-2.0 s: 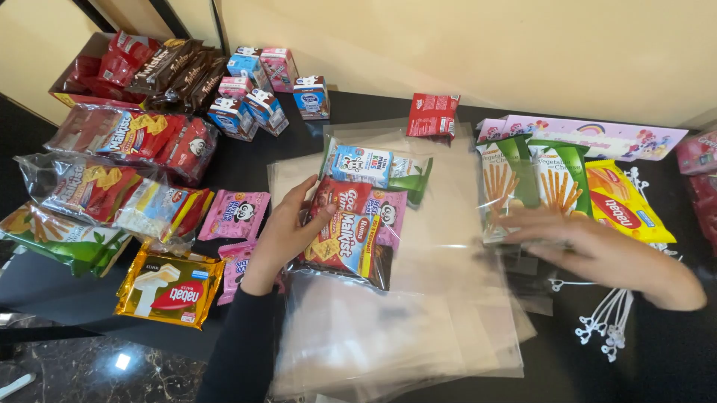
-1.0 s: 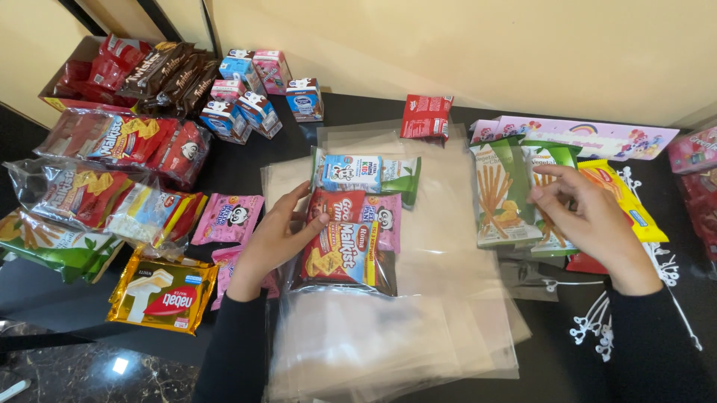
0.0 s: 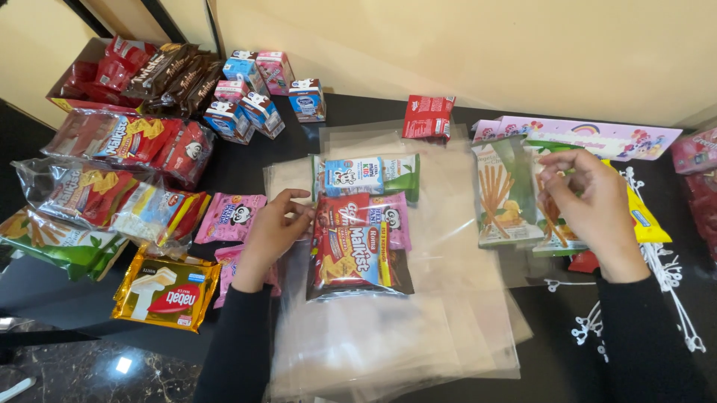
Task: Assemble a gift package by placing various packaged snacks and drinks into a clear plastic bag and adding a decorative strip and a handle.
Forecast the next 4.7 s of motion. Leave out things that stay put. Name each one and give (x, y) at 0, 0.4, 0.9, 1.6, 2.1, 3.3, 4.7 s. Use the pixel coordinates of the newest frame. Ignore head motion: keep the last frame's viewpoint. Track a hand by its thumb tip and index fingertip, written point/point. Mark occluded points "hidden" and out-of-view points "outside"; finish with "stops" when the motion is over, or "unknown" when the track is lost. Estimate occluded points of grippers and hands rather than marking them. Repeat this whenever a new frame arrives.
clear plastic bag filled with snacks: (376, 225) (373, 221) (380, 218) (382, 220) (385, 233) (392, 230) (429, 225)
left hand: (312, 212)/(309, 198) (318, 176)/(311, 160) (364, 150)/(356, 145) (339, 160)/(320, 186) (348, 184)/(330, 200) (329, 171)/(328, 181) (364, 168)/(370, 165)
right hand: (548, 173)/(543, 166) (548, 201)/(549, 156) (544, 189)/(548, 146) (476, 261)/(485, 276) (464, 239)/(463, 250) (460, 230)/(465, 201) (667, 196)/(677, 185)

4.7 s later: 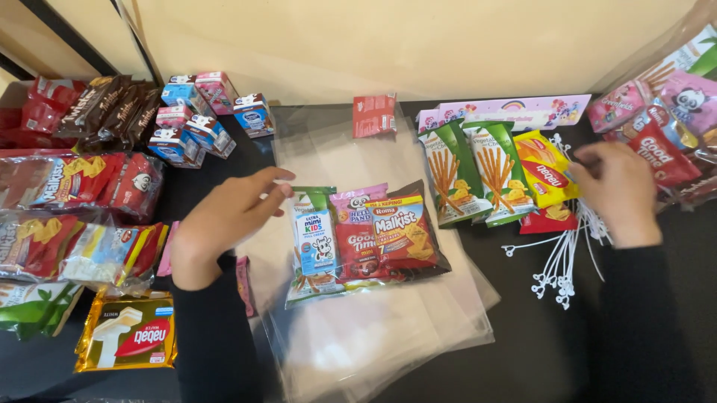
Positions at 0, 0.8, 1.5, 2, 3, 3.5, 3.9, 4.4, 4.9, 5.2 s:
clear plastic bag filled with snacks: (361, 232) (363, 227) (346, 225) stops
pink Happy Birthday pony strip: (514, 113) (510, 104) (410, 168) (363, 165) (369, 163) (345, 170) (346, 169) (377, 209) (389, 209) (388, 211)
bunch of white plastic handles: (571, 237) (571, 237) (571, 237) (577, 246) (538, 229) (527, 245) (543, 230) (445, 166) (384, 161) (383, 164)
left hand: (285, 188)/(295, 183) (318, 200)/(325, 191) (369, 158)/(370, 139) (311, 145)/(305, 147) (327, 124)/(314, 141) (293, 119)/(286, 130) (292, 116)/(293, 122) (354, 145)/(381, 130) (385, 162)/(383, 148) (390, 154)/(387, 146)
right hand: (569, 165)/(576, 154) (513, 95)/(511, 93) (493, 155)/(489, 132) (517, 256)/(520, 254) (538, 161)/(526, 160) (534, 266)/(536, 248) (557, 254)/(546, 239) (443, 161)/(437, 177) (391, 183)/(396, 182) (416, 149)/(404, 139)

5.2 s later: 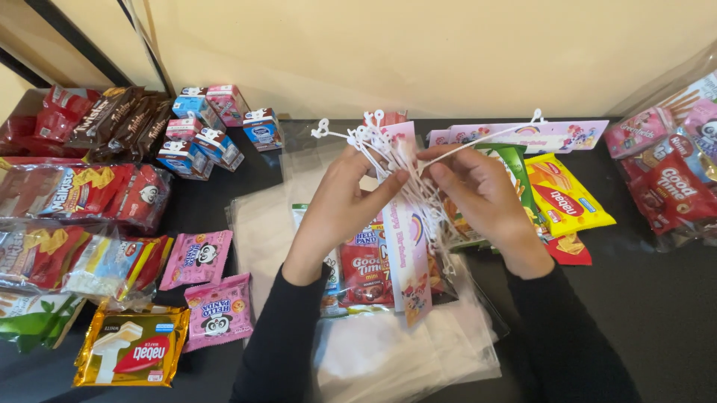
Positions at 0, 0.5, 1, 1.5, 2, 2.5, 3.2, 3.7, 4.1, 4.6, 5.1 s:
pink Happy Birthday pony strip: (407, 227) (395, 229) (399, 230) (397, 231) (396, 231) (396, 231) (396, 230) (395, 229) (397, 229) (397, 221) (359, 205)
bunch of white plastic handles: (406, 182) (403, 190) (406, 193) (407, 195) (404, 196) (404, 198) (401, 197) (401, 196) (406, 198) (424, 192) (570, 260)
single white plastic handle: (470, 143) (459, 154) (450, 163) (440, 172) (431, 181) (439, 171) (425, 188) (426, 200) hidden hidden hidden
left hand: (411, 172)/(408, 162) (394, 170)/(396, 159) (399, 169)/(401, 164) (396, 174)/(399, 163) (395, 169)/(397, 161) (399, 165)/(400, 161) (402, 161)/(397, 159) (394, 163)/(388, 162) (395, 166)/(391, 166) (398, 184)/(385, 158) (338, 156)/(343, 145)
right hand: (436, 166)/(424, 155) (421, 170)/(411, 165) (426, 201)/(418, 198) (424, 196)/(420, 194) (476, 150)/(464, 144) (443, 180)/(429, 170) (425, 191)/(419, 203) (406, 222)/(424, 222) (419, 213)/(426, 223) (441, 202)/(435, 209) (578, 274)/(576, 279)

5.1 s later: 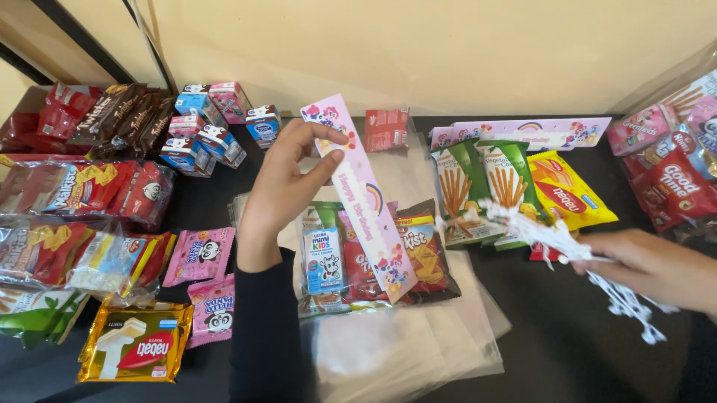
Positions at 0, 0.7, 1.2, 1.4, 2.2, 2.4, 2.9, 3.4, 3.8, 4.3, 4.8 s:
pink Happy Birthday pony strip: (361, 201) (356, 196) (374, 196) (384, 198) (380, 173) (384, 173) (380, 181) (381, 185) (382, 178) (365, 206) (367, 213)
bunch of white plastic handles: (571, 255) (553, 272) (570, 277) stops
single white plastic handle: hidden hidden hidden (490, 164) (424, 188) (425, 188) (441, 183) (445, 186) (462, 190) (441, 198) (430, 211)
left hand: (340, 153)/(345, 142) (328, 149)/(335, 139) (343, 147)/(330, 97) (356, 148)/(313, 73) (371, 159)/(368, 132) (373, 158)/(374, 151) (371, 175)/(363, 174) (376, 179)/(368, 169) (382, 181)/(299, 99) (365, 167)/(334, 134) (370, 169)/(357, 137)
right hand: (579, 270)/(577, 275) (592, 293)/(577, 260) (574, 207)/(548, 211) (502, 183)/(480, 175) (411, 176)/(413, 174) (409, 177)/(411, 174) (431, 165)/(414, 131) (401, 181)/(395, 152) (408, 171)/(416, 143) (414, 165)/(392, 163) (398, 190)/(416, 206)

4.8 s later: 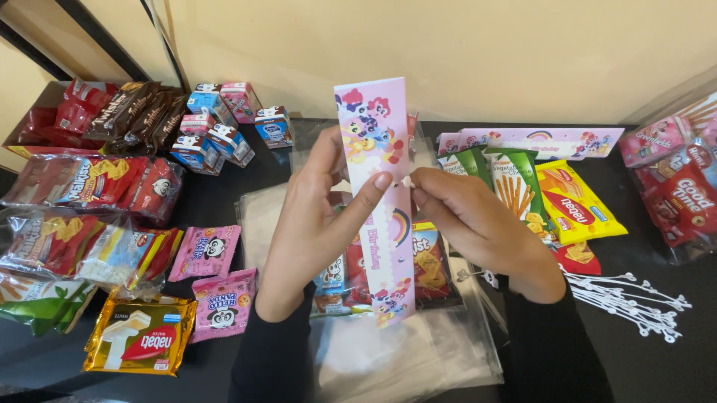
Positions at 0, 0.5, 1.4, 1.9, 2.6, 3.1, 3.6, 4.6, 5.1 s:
pink Happy Birthday pony strip: (383, 218) (382, 219) (384, 224) (381, 224) (386, 218) (386, 215) (364, 196) (335, 133) (358, 144)
single white plastic handle: (446, 218) (443, 219) (449, 220) (448, 221) (452, 221) (436, 208) (422, 198) (412, 126) (453, 120)
left hand: (388, 175)/(376, 142) (389, 175)/(374, 140) (398, 182)/(380, 148) (396, 185)/(381, 151) (401, 198)/(390, 177) (404, 194)/(394, 179) (369, 166)/(362, 139) (362, 177)/(349, 139) (381, 188)/(368, 147)
right hand: (414, 196)/(432, 213) (413, 184)/(400, 181) (411, 189)/(398, 187) (406, 196)/(396, 192) (413, 201)/(406, 188) (412, 197)/(413, 191) (402, 231)/(398, 220) (446, 201)/(426, 214) (440, 200)/(422, 206)

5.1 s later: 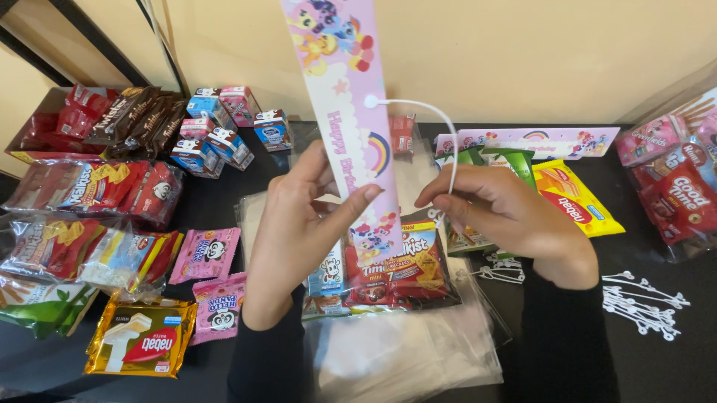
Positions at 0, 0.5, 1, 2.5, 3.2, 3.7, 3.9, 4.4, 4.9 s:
pink Happy Birthday pony strip: (354, 146) (385, 164) (382, 155) (383, 153) (382, 156) (379, 157) (380, 158) (381, 158) (384, 162)
single white plastic handle: (448, 121) (492, 119) (486, 113) (487, 114) (478, 116) (477, 114) (479, 113) (478, 107) (487, 116)
left hand: (377, 189)/(364, 149) (403, 213)/(397, 168) (392, 203)/(385, 161) (391, 204)/(380, 173) (389, 201)/(378, 175) (388, 199)/(373, 179) (388, 200)/(374, 178) (395, 211)/(380, 176) (391, 209)/(380, 176)
right hand: (437, 200)/(419, 206) (432, 202)/(411, 184) (417, 221)/(405, 178) (419, 214)/(410, 203) (410, 211)/(399, 198) (403, 216)/(400, 205) (401, 213)/(398, 202) (402, 209)/(397, 194) (403, 211)/(399, 196)

